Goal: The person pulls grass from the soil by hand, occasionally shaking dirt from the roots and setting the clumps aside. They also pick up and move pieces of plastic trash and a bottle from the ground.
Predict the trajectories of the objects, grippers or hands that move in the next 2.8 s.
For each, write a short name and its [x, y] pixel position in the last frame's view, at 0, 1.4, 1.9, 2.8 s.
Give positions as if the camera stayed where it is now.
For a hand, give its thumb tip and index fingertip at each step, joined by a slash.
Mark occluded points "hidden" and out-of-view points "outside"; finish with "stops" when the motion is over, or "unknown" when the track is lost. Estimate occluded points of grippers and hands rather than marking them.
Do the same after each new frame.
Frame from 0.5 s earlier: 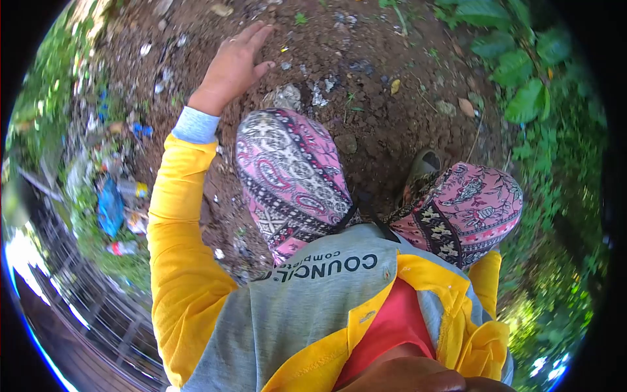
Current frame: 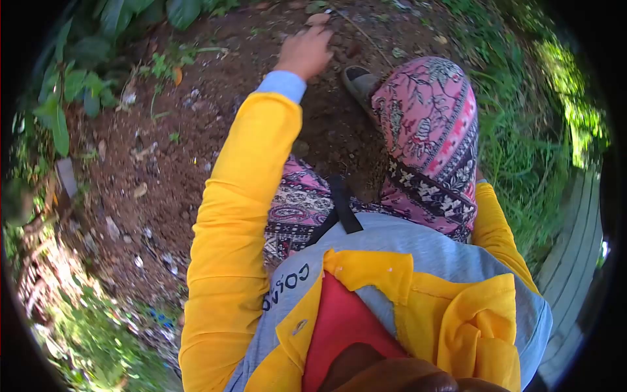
left hand: [331, 54]/[329, 34] [282, 63]/[270, 51] [287, 65]/[275, 51] [276, 53]/[263, 44]
right hand: [454, 156]/[454, 156] [418, 115]/[419, 114] [391, 113]/[390, 109] [412, 111]/[409, 114]

